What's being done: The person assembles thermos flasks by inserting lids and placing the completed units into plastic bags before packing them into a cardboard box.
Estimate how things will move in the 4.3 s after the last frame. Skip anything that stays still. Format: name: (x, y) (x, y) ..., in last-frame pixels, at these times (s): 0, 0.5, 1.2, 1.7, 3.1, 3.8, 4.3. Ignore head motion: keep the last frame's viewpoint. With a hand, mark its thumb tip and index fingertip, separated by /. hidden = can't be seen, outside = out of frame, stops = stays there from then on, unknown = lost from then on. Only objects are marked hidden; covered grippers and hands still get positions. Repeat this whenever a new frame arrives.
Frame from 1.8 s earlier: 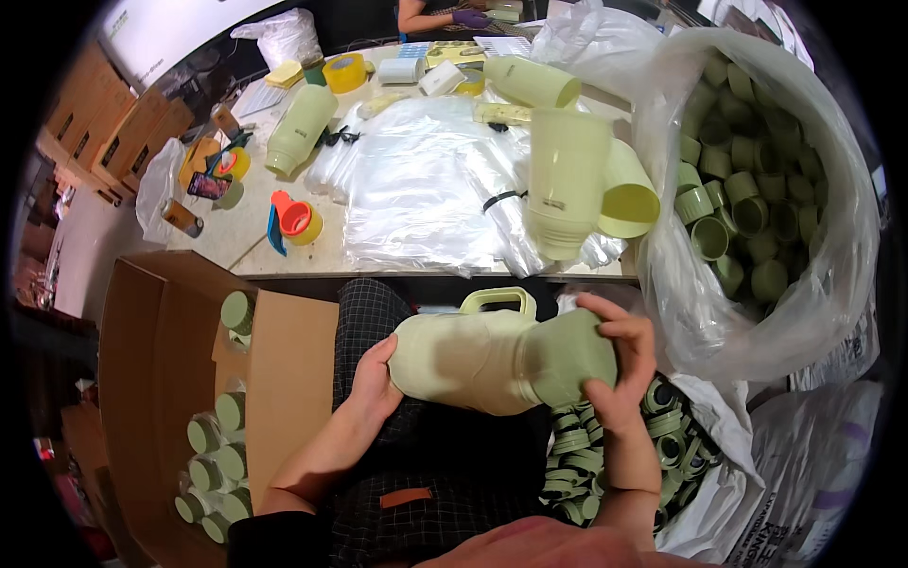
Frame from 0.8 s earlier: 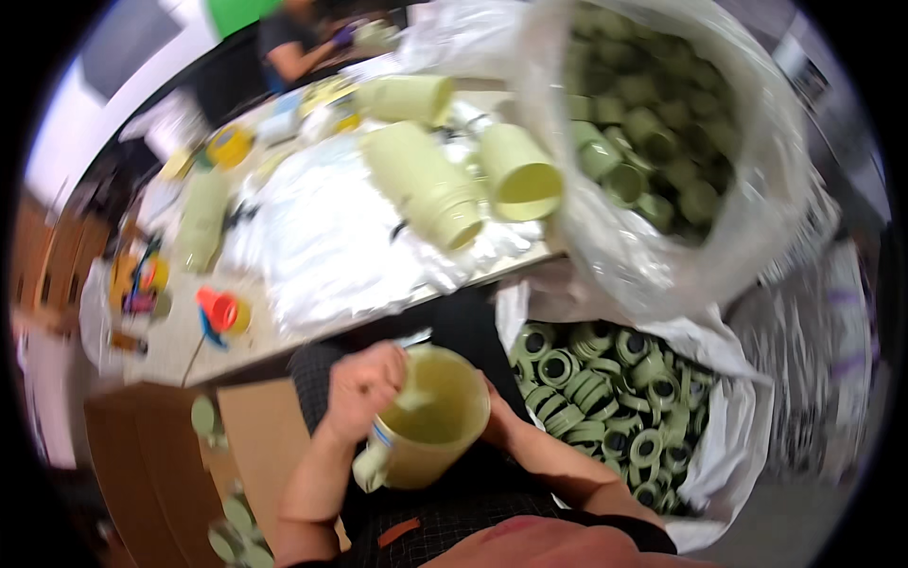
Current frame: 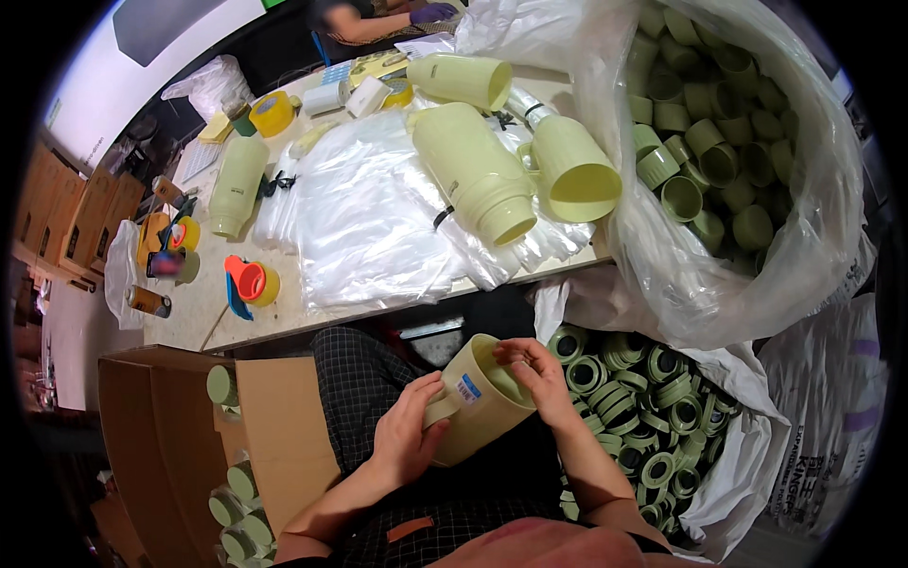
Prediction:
pale green thermos body: (474, 400) (470, 397) (468, 397) (455, 403) (461, 410) (449, 421) (466, 429)
green cup cap: hidden hidden hidden hidden (408, 470) (381, 469) (384, 461)
green ring-shaped base lid: hidden hidden hidden hidden (564, 365) (504, 365) (531, 396)
left hand: (444, 420)/(442, 383) (441, 412)/(438, 377) (437, 413)/(433, 378) (427, 411)/(423, 379) (423, 418)/(421, 388) (452, 447)/(442, 409) (439, 460)/(428, 421)
right hand: (512, 364)/(504, 345) (516, 356)/(503, 343) (514, 358)/(503, 343) (562, 383)/(573, 381) (565, 371)/(564, 363) (493, 397)/(495, 358) (554, 286)/(525, 308)

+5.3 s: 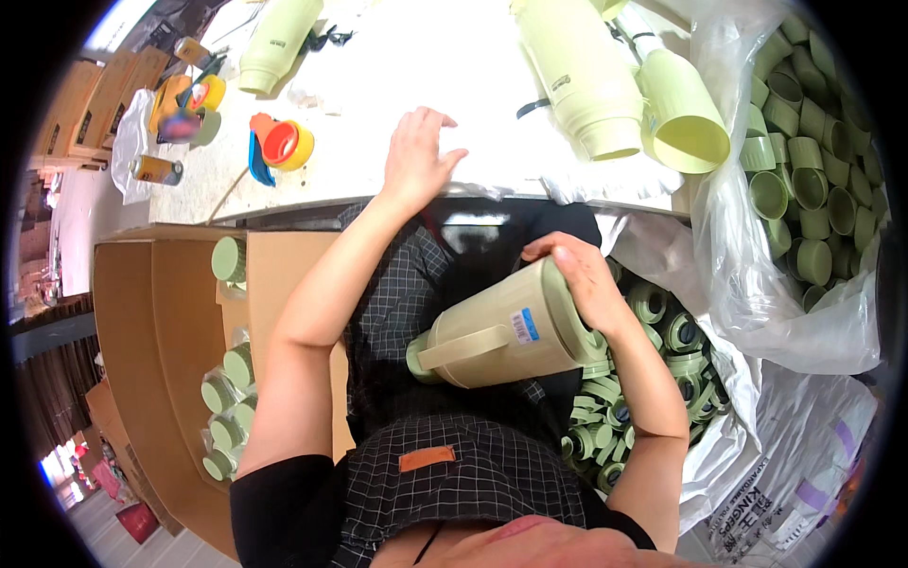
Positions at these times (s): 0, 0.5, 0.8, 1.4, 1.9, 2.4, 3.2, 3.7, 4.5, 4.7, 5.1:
pale green thermos body: (497, 334) (504, 315) (504, 315) (489, 319) (202, 315) (266, 404) hidden hidden hidden hidden hidden
pale green thermos body: (579, 71) (579, 71) (579, 71) (579, 71) (579, 71) (579, 71) (475, 338) (465, 329) (467, 296) (446, 320) (413, 264)
green cup cap: (423, 358) (439, 359) (398, 363) (330, 366) (289, 367) (256, 375) hidden hidden hidden hidden hidden
green cup cap: hidden hidden hidden hidden hidden hidden hidden hidden (622, 335) (587, 370) (541, 378)
green ring-shaped base lid: (570, 310) (556, 286) (556, 286) (524, 280) (133, 271) hidden hidden hidden hidden hidden hidden
clear plastic bag: (454, 149) (547, 204) (544, 198) (514, 286) (193, 309) (267, 401) hidden hidden hidden hidden hidden
left hand: (461, 140)/(452, 137) (532, 187)/(534, 207) (540, 203)/(542, 212) (464, 356)/(449, 299) (245, 374)/(228, 364) (241, 368)/(252, 365) (408, 315)/(414, 295) (392, 302)/(400, 284) (397, 278)/(410, 267) (381, 288)/(399, 280) (327, 201)/(366, 174)
right hand: (556, 249)/(537, 256) (550, 213)/(560, 198) (554, 221)/(563, 212) (527, 344)/(536, 318) (338, 417)/(286, 366) (511, 248)/(534, 204) (604, 356)/(593, 350) (532, 344)/(528, 337) (646, 336)/(621, 309) (598, 398)/(616, 330) (555, 388)/(586, 351)

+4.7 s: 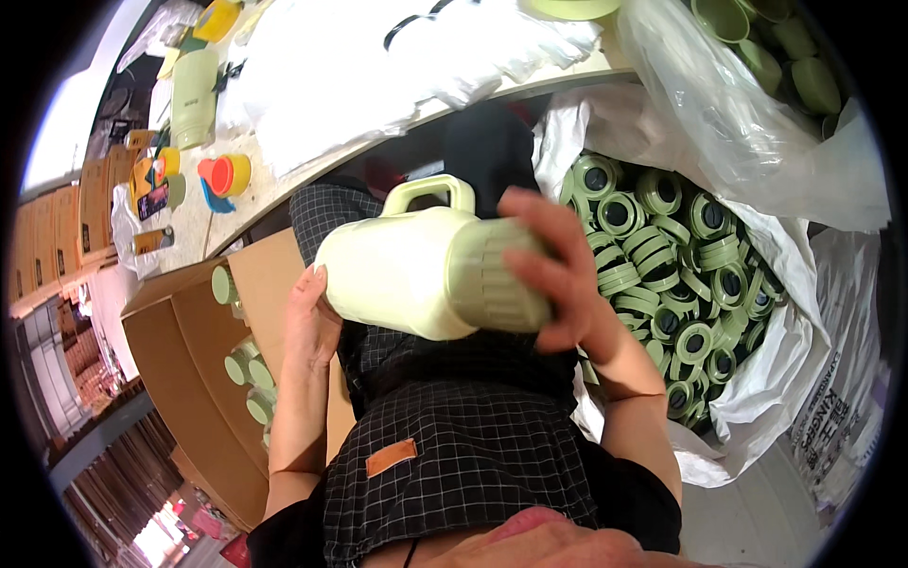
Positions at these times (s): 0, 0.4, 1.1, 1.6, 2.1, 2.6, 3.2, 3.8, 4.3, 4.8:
pale green thermos body: (402, 270) (348, 229) (444, 211) (458, 227) (473, 266) (470, 265) (483, 244) (484, 245) (471, 241) (475, 249)
green cup cap: (499, 275) (479, 301) (430, 315) (384, 328) hidden hidden hidden hidden hidden hidden
green ring-shaped base lid: hidden hidden (603, 255) (571, 207) (462, 209) (474, 239) (480, 208) (491, 207) (477, 199) (479, 200)
left hand: (317, 262)/(339, 248) (229, 212)/(259, 176) (422, 266)/(373, 212) (368, 260)/(371, 227) (395, 284)/(401, 250) (401, 292)/(400, 256) (438, 312)/(416, 258) (429, 287)/(413, 250) (421, 281)/(407, 247) (423, 278)/(406, 247)
right hand: (534, 309)/(521, 215) (510, 310)/(530, 255) (606, 278)/(606, 265) (579, 206)/(588, 180) (496, 266)/(478, 203) (483, 305)/(464, 241) (471, 249)/(470, 189) (477, 239)/(489, 188) (469, 238)/(475, 189) (474, 242)/(475, 196)

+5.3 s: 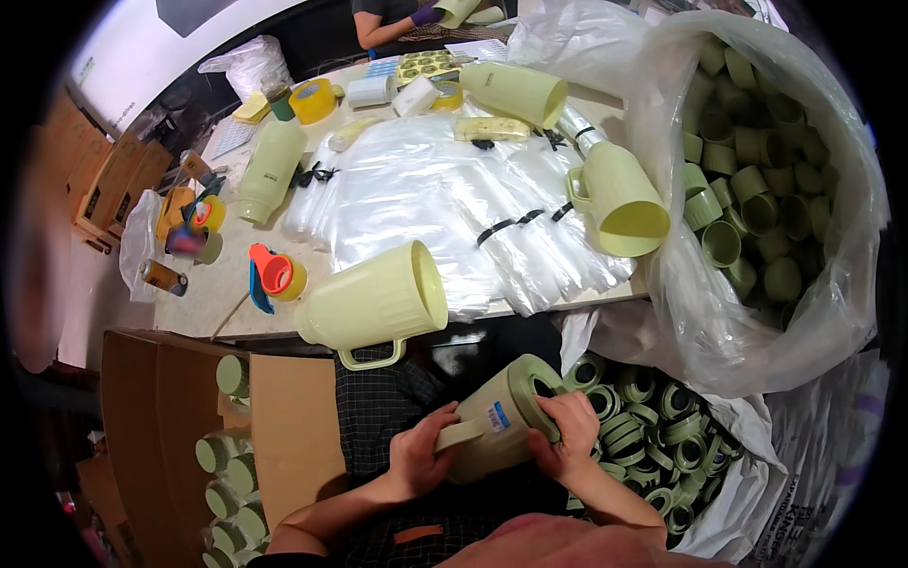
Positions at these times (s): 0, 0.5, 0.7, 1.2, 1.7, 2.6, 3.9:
pale green thermos body: (494, 423) (495, 427) (493, 427) (496, 439) (484, 446) (482, 420) (518, 424)
pale green thermos body: (375, 298) (375, 298) (375, 298) (375, 298) (347, 277) (317, 141) (317, 141)
green ring-shaped base lid: (539, 395) (543, 398) (540, 397) (547, 408) (553, 420) (536, 400) (553, 392)
clear plastic bag: hidden hidden hidden hidden hidden (419, 265) (533, 390)
left hand: (460, 442)/(456, 415) (463, 444)/(458, 416) (464, 442)/(456, 412) (444, 451)/(454, 420) (338, 280)/(340, 270) (438, 258)/(432, 260) (492, 441)/(488, 399)
right hand: (527, 427)/(539, 398) (531, 431)/(543, 402) (535, 433)/(543, 402) (555, 408)/(547, 367) (552, 411)/(552, 369) (537, 394)/(528, 350) (556, 433)/(557, 415)

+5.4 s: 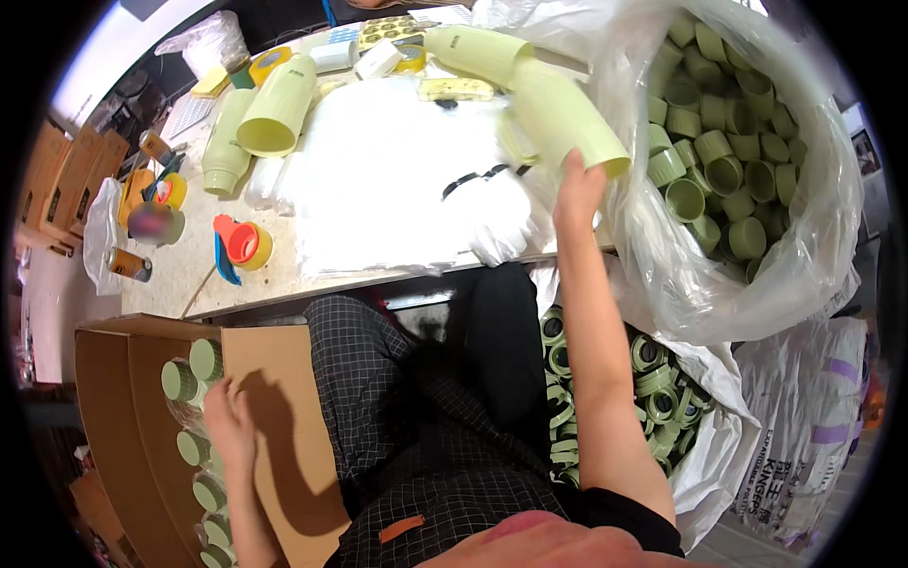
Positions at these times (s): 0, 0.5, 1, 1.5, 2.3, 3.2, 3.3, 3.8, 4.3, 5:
pale green thermos body: (565, 121) (496, 374) (411, 333) (422, 369) (453, 356) (460, 345) (458, 354) (455, 373) (460, 399) (473, 408)
green cup cap: hidden hidden (672, 224) (510, 363) (439, 439) (411, 418) (417, 426) (406, 445) hidden hidden
green ring-shaped base lid: hidden hidden hidden hidden hidden (593, 388) (586, 367) (562, 341) (521, 356) (537, 377)
left hand: (237, 398)/(224, 381) (488, 345)/(486, 315) (329, 334)/(343, 326) (349, 349)/(359, 339) (431, 308)/(430, 267) (433, 330)/(427, 312) (434, 343)/(426, 320) (411, 381)/(411, 356) (421, 390)/(429, 365) (449, 441)/(446, 409)
right hand: (574, 150)/(576, 149) (639, 232)/(638, 206) (680, 219)/(694, 222) (528, 401)/(530, 319) (550, 374)/(561, 362) (602, 379)/(613, 375) (611, 363)/(610, 357) (563, 351)/(565, 336) (517, 419)/(507, 361) (510, 299)/(484, 334)

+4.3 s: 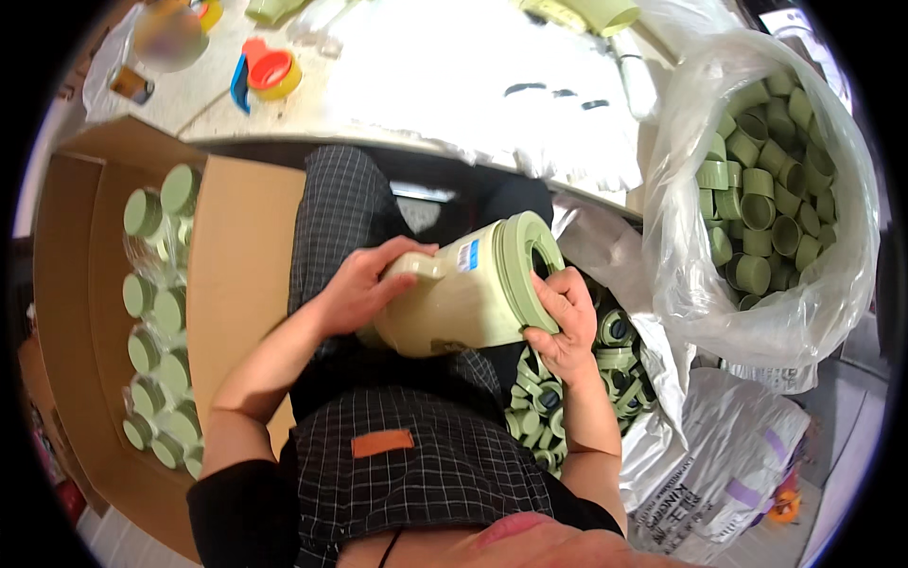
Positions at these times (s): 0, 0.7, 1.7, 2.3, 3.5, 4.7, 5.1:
pale green thermos body: (454, 295) (460, 312) (461, 293) (463, 272) (395, 228) (158, 399) hidden
green cup cap: hidden hidden (376, 300) (385, 298) (368, 329) (152, 389) hidden
green ring-shaped base lid: (532, 273) (531, 302) (534, 289) (522, 256) (417, 159) hidden hidden
clear plastic bag: hidden hidden (450, 101) (488, 145) (395, 191) (158, 399) hidden
left hand: (416, 273)/(431, 249) (426, 339)/(435, 303) (469, 104)/(464, 100) (491, 125)/(495, 146) (340, 295)/(320, 253) (127, 390)/(124, 400) (287, 91)/(277, 65)
right hand: (518, 334)/(525, 270) (542, 211)/(495, 239) (528, 204)/(494, 207) (512, 179)/(521, 175) (414, 319)/(420, 276) (447, 218)/(445, 192) (690, 189)/(718, 190)

